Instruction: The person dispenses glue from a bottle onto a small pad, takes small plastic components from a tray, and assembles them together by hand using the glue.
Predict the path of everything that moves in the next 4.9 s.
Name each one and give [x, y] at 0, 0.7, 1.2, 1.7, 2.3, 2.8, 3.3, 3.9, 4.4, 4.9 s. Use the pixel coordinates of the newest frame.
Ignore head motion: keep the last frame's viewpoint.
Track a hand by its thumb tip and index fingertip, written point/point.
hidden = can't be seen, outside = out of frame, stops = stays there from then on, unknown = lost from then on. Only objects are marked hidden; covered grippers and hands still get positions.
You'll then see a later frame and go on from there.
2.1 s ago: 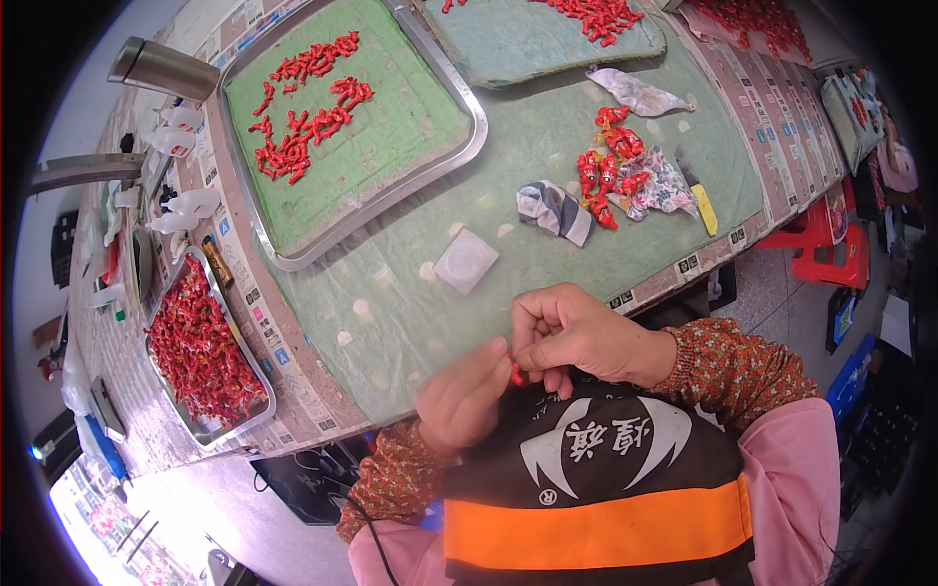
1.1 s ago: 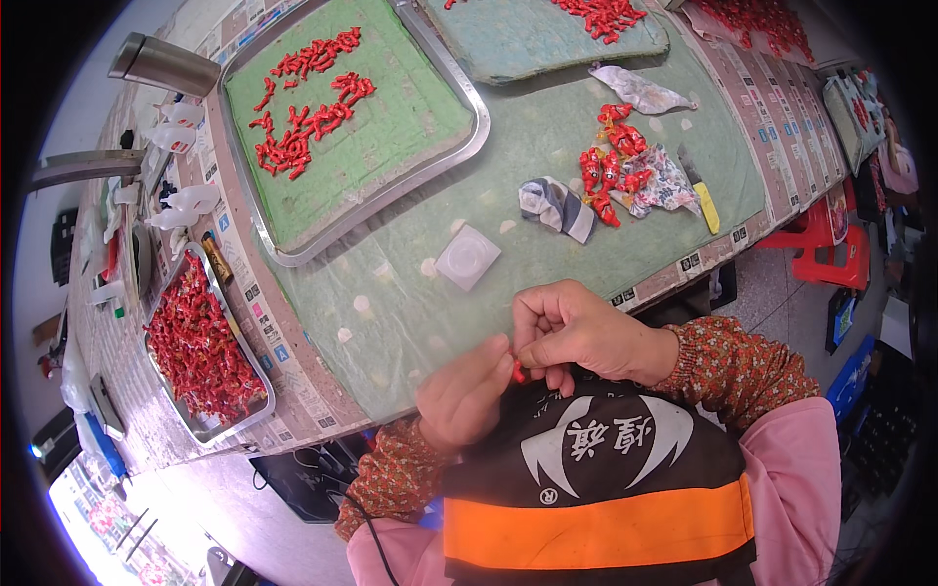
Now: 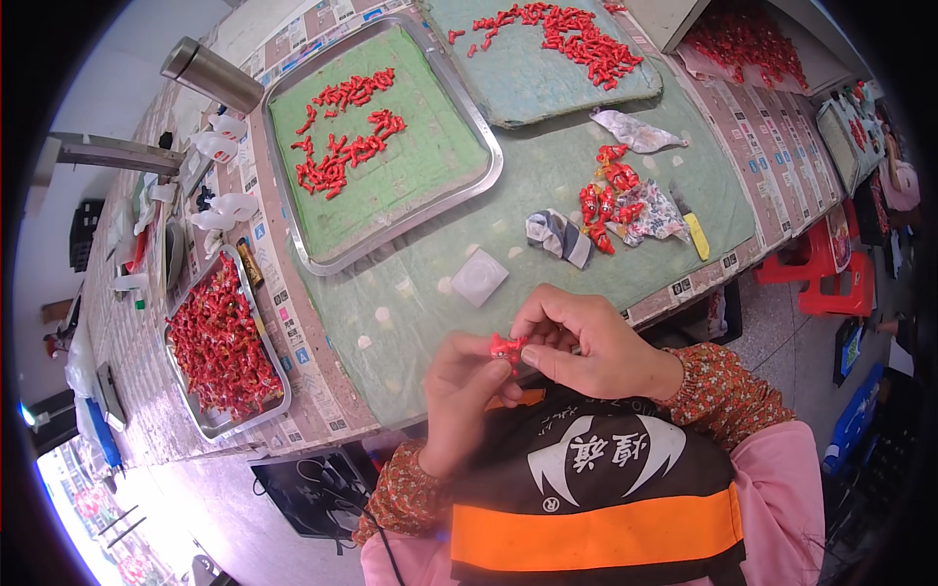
red plastic toy figure body: [506, 349] [505, 348] [505, 350] [506, 347] [507, 344] [508, 349] [513, 345] [495, 345] [473, 336] [478, 340]

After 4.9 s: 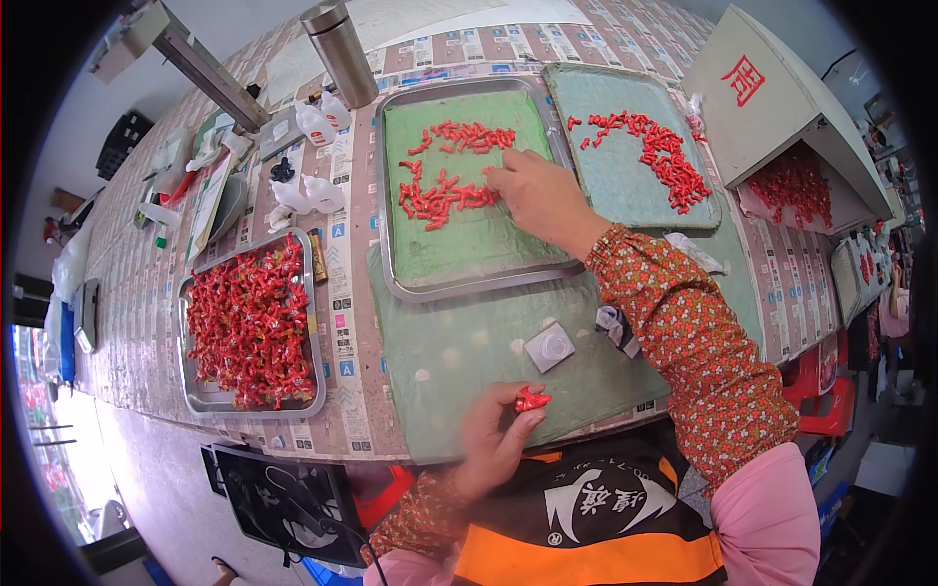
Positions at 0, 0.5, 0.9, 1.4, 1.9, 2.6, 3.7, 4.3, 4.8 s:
red plastic toy figure body: [532, 400] [526, 393] [520, 386] [524, 386] [534, 392] [499, 385] [538, 388] [532, 399] [534, 400]
small red plastic limb piece: hidden [513, 185] [566, 292] [537, 240] hidden hidden [538, 242] stops
small red plastic limb piece: hidden hidden hidden hidden hidden hidden [598, 389] [563, 409] [556, 411]
left hand: [537, 411]/[531, 391] [531, 407]/[525, 387] [522, 401]/[519, 375] [527, 400]/[521, 375] [532, 406]/[528, 381] [503, 399]/[500, 382] [545, 404]/[535, 380] [542, 411]/[534, 390] [542, 412]/[531, 388]
right hand: [506, 190]/[497, 184] [532, 208]/[535, 197] [577, 299]/[576, 286] [555, 242]/[552, 237] [481, 206]/[475, 202] [434, 216]/[433, 208] [609, 395]/[606, 382] [576, 421]/[583, 414] [566, 432]/[570, 420]

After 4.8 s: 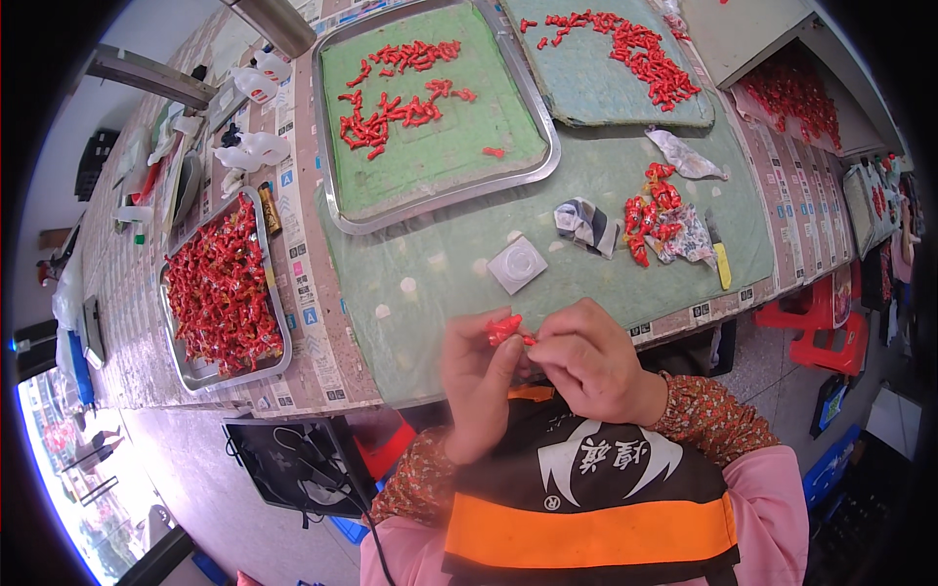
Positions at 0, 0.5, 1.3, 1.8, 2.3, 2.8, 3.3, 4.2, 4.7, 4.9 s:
red plastic toy figure body: [504, 328] [506, 339] [490, 319] [498, 322] [505, 325] [502, 322] [486, 327] [492, 354] [499, 362] [500, 368]
small red plastic limb piece: [529, 340] [527, 341] [537, 260] [532, 260] [554, 270] [550, 285] [525, 318] [511, 345] [516, 349] [519, 353]
left hand: [514, 341]/[499, 315] [509, 342]/[487, 327] [494, 335]/[493, 305] [500, 337]/[500, 308] [508, 339]/[499, 312] [509, 338]/[496, 316] [497, 340]/[487, 311] [510, 359]/[482, 341] [506, 361]/[489, 351] [504, 358]/[493, 352]
right hand: [544, 363]/[543, 350] [544, 348]/[542, 336] [558, 268]/[556, 252] [555, 269]/[547, 255] [567, 266]/[568, 266] [562, 280]/[563, 281] [541, 320]/[544, 312] [529, 349]/[536, 338] [532, 354]/[540, 344] [536, 356]/[543, 348]

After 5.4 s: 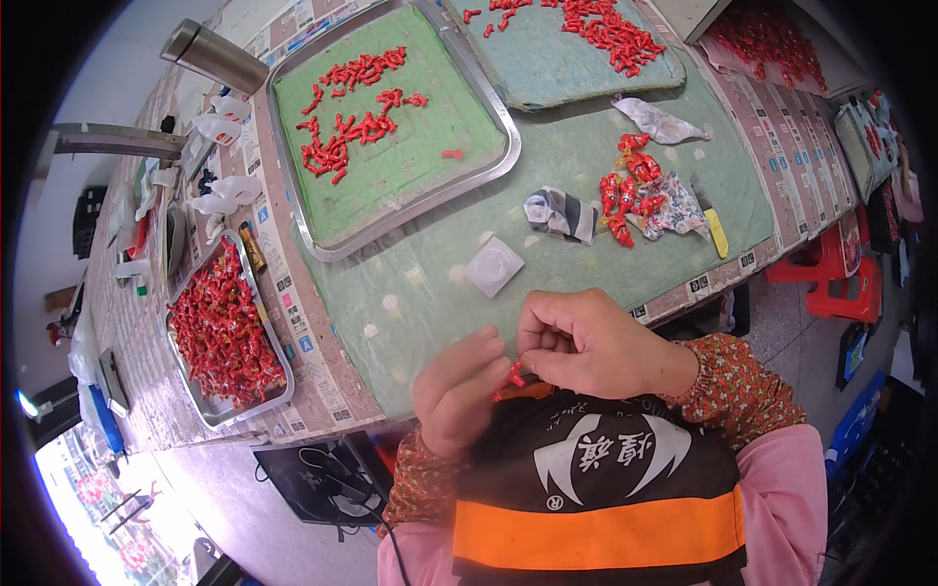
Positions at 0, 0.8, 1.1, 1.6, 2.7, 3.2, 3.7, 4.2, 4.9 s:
red plastic toy figure body: [511, 378] [520, 383] [517, 381] [499, 354] [495, 339] [488, 335] [487, 332] [488, 337] [477, 327]
small red plastic limb piece: [517, 365] hidden hidden [515, 343] [515, 334] [522, 302] [518, 260] [511, 260] [511, 265]
left hand: [504, 371]/[501, 363] [513, 371]/[513, 364] [511, 367]/[510, 361] [516, 363]/[502, 339] [490, 352]/[507, 333] [481, 346]/[497, 326] [491, 344]/[493, 318] [494, 350]/[493, 327] [481, 344]/[488, 319]
right hand: [532, 361]/[538, 353] [536, 363]/[544, 359] [531, 359]/[541, 357] [526, 333]/[528, 328] [531, 342]/[525, 327] [537, 306]/[535, 298] [530, 247]/[539, 258] [521, 248]/[533, 260] [524, 255]/[535, 263]

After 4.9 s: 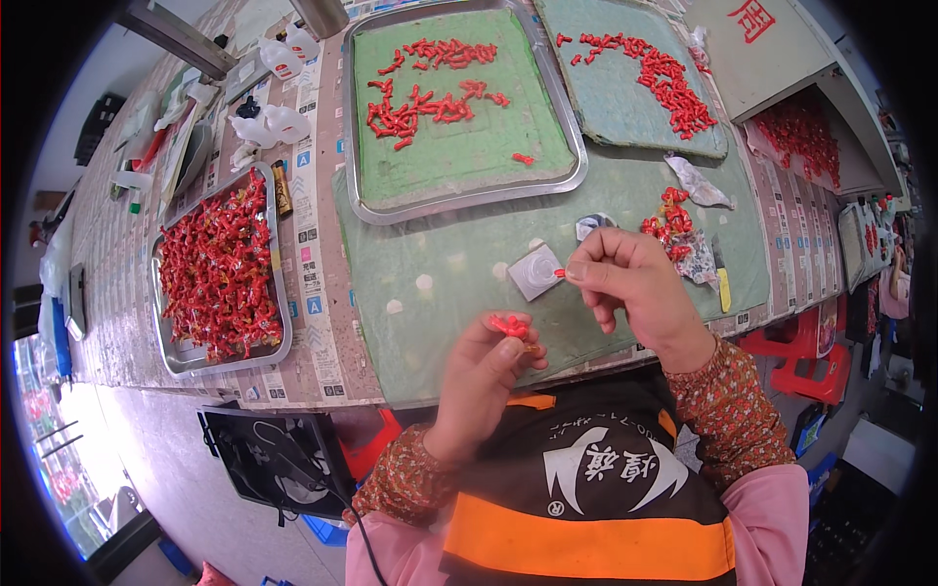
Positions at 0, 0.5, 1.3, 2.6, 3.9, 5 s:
red plastic toy figure body: [510, 325] [505, 324] [513, 327] [520, 334] hidden [491, 321]
small red plastic limb piece: [560, 272] [532, 329] [537, 333] [542, 342] hidden hidden
left hand: [512, 342]/[520, 321] [498, 334]/[516, 314] [506, 341]/[520, 321] [522, 349]/[527, 337] [487, 336]/[495, 331] [478, 318]/[487, 330]
right hand: [576, 266]/[581, 276] [551, 338]/[553, 324] [550, 343]/[553, 327] [553, 350]/[564, 336] [521, 345]/[539, 328] [520, 347]/[535, 327]

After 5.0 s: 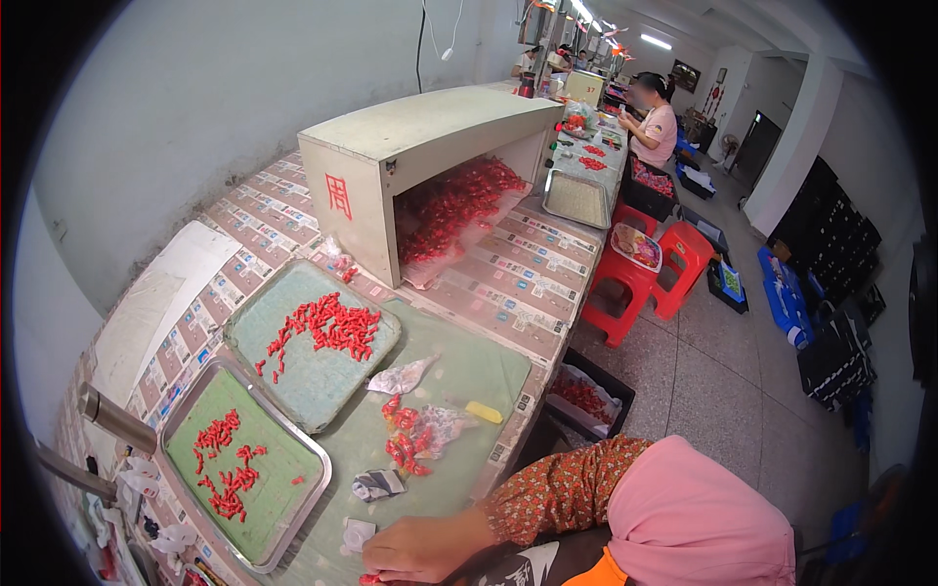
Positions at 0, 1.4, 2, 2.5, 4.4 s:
red plastic toy figure body: [369, 579] [369, 580] [369, 580] [368, 580] outside
left hand: [368, 580]/[382, 581] [369, 579]/[384, 581] [385, 581]/outside [367, 583]/[382, 579] outside

